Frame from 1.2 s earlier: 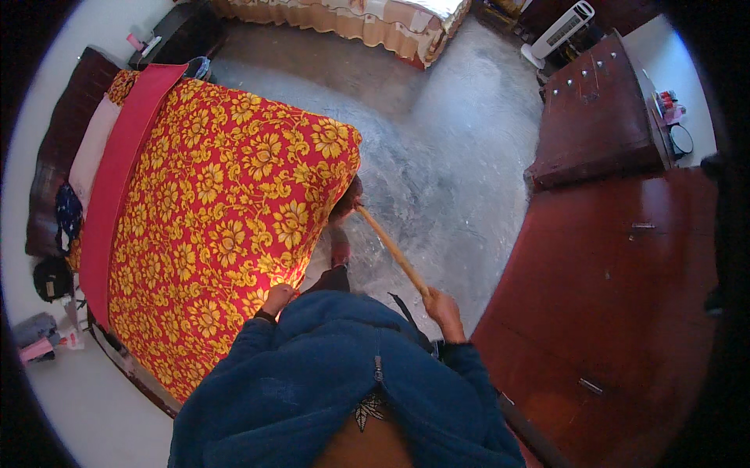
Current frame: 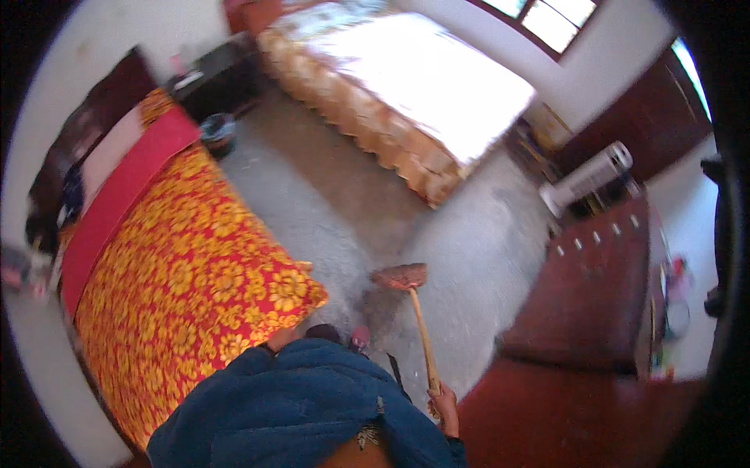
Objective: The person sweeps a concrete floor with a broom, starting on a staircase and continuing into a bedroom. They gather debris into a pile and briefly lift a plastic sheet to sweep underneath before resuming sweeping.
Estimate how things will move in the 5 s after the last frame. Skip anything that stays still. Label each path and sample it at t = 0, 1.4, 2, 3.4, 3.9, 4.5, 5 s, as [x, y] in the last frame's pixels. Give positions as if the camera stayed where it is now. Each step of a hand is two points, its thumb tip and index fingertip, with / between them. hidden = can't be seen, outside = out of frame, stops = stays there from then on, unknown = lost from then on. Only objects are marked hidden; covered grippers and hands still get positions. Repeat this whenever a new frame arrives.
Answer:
wooden-handled broom: [422, 328] [303, 102] [250, 86] [299, 95] [285, 64] [295, 71] [299, 55]
left hand: [296, 339]/[294, 338] [286, 213]/[286, 219] [247, 190]/[249, 195] [216, 144]/[217, 149] [216, 136]/[215, 143] [215, 120]/[215, 127] [220, 117]/[221, 124]
right hand: [427, 391]/[430, 386] [338, 111]/[339, 112] [266, 93]/[267, 94] [316, 97]/[321, 95] [288, 73]/[292, 73] [300, 78]/[302, 77] [304, 54]/[303, 57]

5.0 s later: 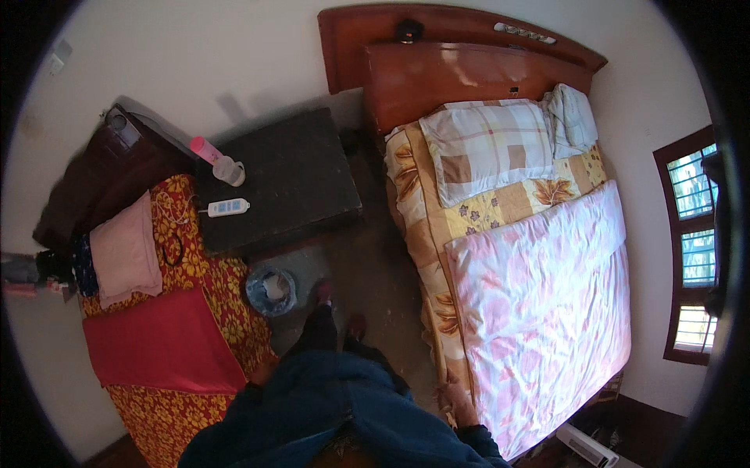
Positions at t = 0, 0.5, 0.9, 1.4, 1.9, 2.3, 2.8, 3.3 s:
wooden-handled broom: [435, 342] [382, 229] [378, 202] [403, 210] [418, 281] [408, 266] [404, 301] [384, 442]
left hand: [277, 361]/[278, 362] [284, 284]/[282, 291] [286, 275]/[285, 279] [298, 288]/[298, 290] [300, 272]/[300, 279] [297, 275]/[292, 278] [295, 298]/[293, 304] [334, 315]/[331, 313]
right hand: [438, 379]/[436, 371] [410, 311]/[416, 301] [402, 264]/[400, 265] [434, 248]/[439, 247] [457, 335]/[464, 326] [417, 327]/[422, 317] [409, 359]/[413, 347] outside

